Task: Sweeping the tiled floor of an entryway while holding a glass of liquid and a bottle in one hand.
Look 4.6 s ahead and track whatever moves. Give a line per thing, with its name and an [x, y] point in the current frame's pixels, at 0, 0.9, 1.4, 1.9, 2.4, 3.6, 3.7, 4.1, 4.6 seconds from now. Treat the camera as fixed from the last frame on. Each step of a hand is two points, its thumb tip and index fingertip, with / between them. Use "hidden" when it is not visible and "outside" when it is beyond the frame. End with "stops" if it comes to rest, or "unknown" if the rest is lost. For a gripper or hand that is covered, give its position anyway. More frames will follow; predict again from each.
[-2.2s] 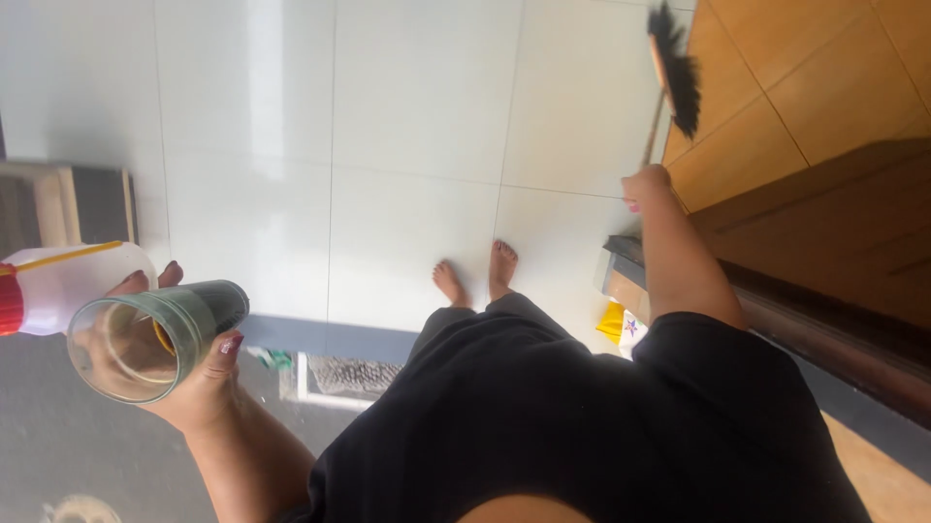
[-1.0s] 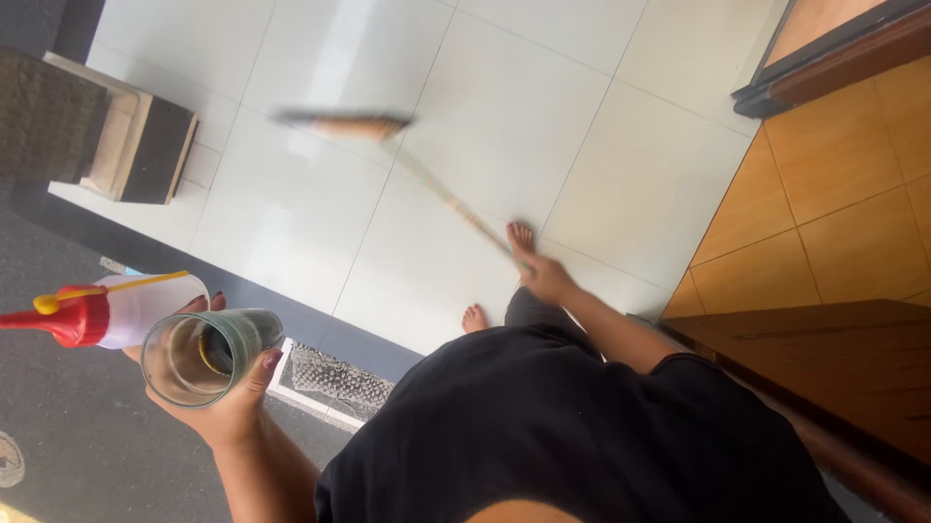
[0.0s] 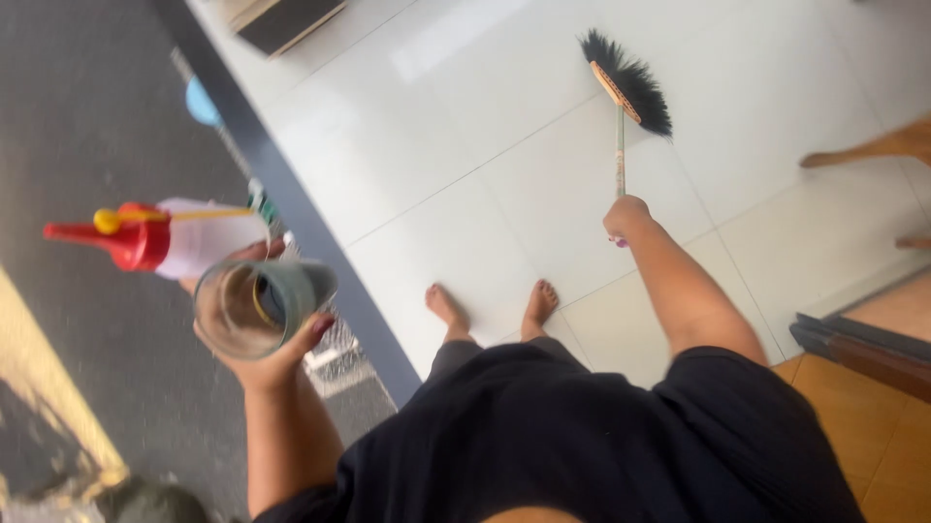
broom with black bristles: [621, 112] [226, 189] [501, 52] [188, 201] [176, 57] outside outside outside outside
drinking glass of dark liquid: [265, 302] outside outside outside outside outside outside outside outside
plastic squeeze bottle with red cap: [177, 238] outside outside outside outside outside outside outside outside
left hand: [324, 318]/[250, 261] [27, 382]/outside outside outside outside outside outside outside outside
right hand: [599, 232]/[601, 237] [390, 277]/[381, 255] [490, 137]/[500, 139] [310, 204]/[303, 189] [292, 142]/[283, 121] [452, 52]/[474, 39] [477, 45]/[500, 43] [507, 32]/[506, 40] outside

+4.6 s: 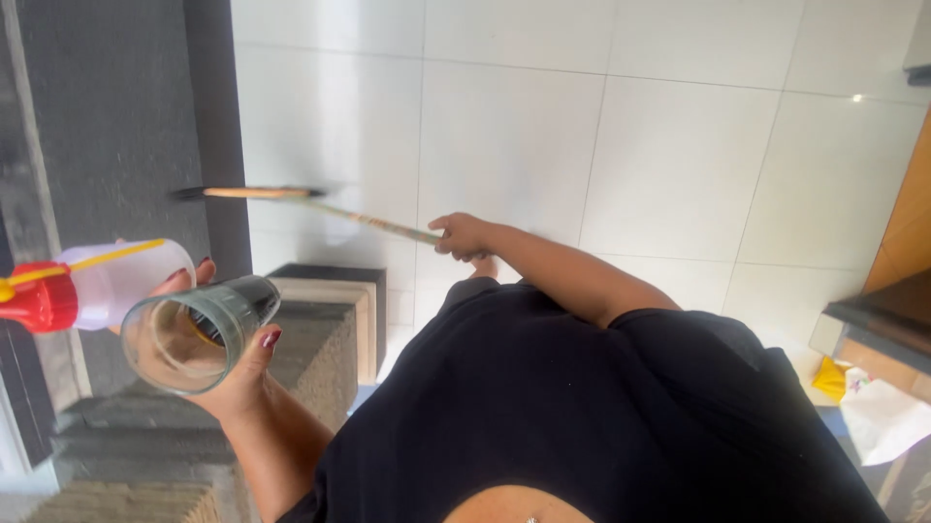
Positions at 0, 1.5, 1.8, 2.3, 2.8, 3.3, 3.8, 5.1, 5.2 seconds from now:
broom with black bristles: [308, 202] [834, 392] [843, 73] [828, 19] outside outside outside outside outside
drinking glass of dark liquid: [199, 331] outside outside outside outside outside outside outside outside
plastic squeeze bottle with red cap: [90, 288] outside outside outside outside outside outside outside outside
left hand: [270, 330]/[161, 289] outside outside outside outside outside outside outside outside
right hand: [444, 247]/[438, 226] [729, 417]/[722, 411] [770, 257]/[755, 256] [799, 142]/[788, 140] outside/[918, 252] [920, 386]/[904, 382] outside/[927, 331] outside outside

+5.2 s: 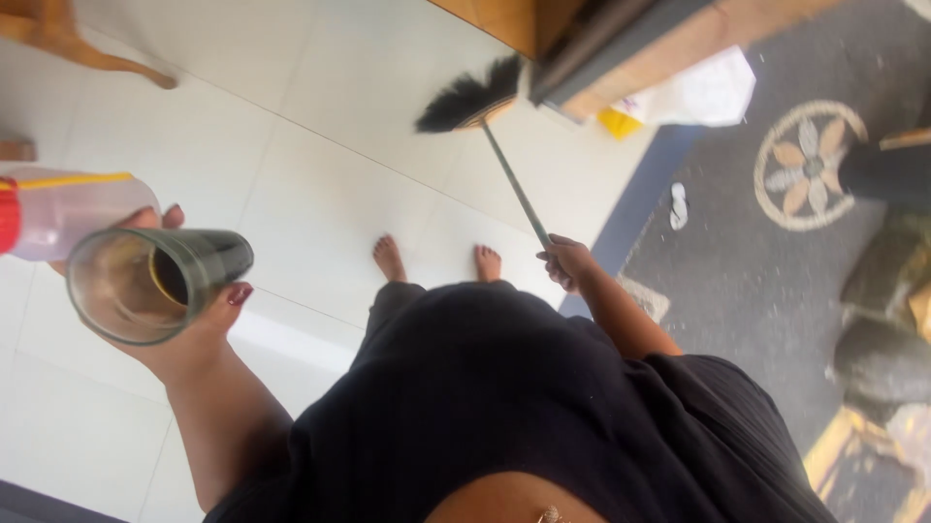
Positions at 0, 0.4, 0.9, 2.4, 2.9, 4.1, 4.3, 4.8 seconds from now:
broom with black bristles: [484, 125] [669, 234] [699, 221] [504, 147] [661, 231] [190, 64] [157, 20] outside
drinking glass of dark liquid: [157, 278] [334, 263] [280, 363] [220, 468] [409, 414] outside outside outside
plastic squeeze bottle with red cap: [58, 212] [321, 179] [174, 326] [109, 473] [326, 412] outside outside outside
left hand: [243, 283]/[77, 244] [407, 293]/[308, 219] [346, 368]/[253, 324] [297, 441]/[157, 446] [478, 414]/[352, 379] [53, 334]/outside outside outside
right hand: [551, 248]/[545, 250] [739, 326]/[733, 319] [683, 323]/[678, 329] [570, 239]/[567, 250] [750, 330]/[740, 337] [415, 155]/[410, 150] [346, 109]/[348, 102] [265, 30]/[269, 40]

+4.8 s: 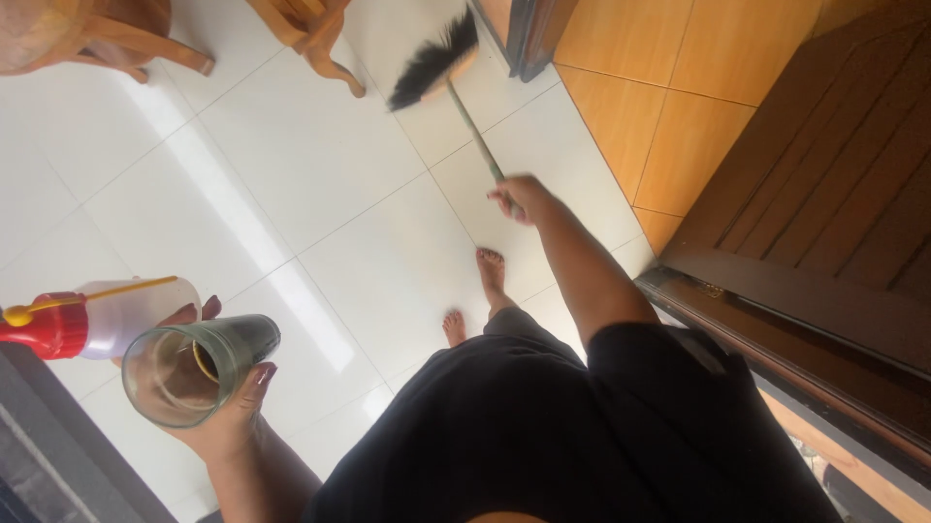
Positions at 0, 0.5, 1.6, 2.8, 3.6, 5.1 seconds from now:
broom with black bristles: [449, 86] [540, 164] [636, 418] [449, 420] outside [461, 391]
drinking glass of dark liquid: [199, 366] [194, 352] outside outside outside outside
plastic squeeze bottle with red cap: [102, 320] [123, 292] outside outside outside outside
left hand: [265, 363]/[151, 330] [261, 363]/[160, 300] outside outside outside outside
right hand: [498, 194]/[495, 203] [570, 284]/[563, 286] outside outside outside [493, 509]/[490, 505]

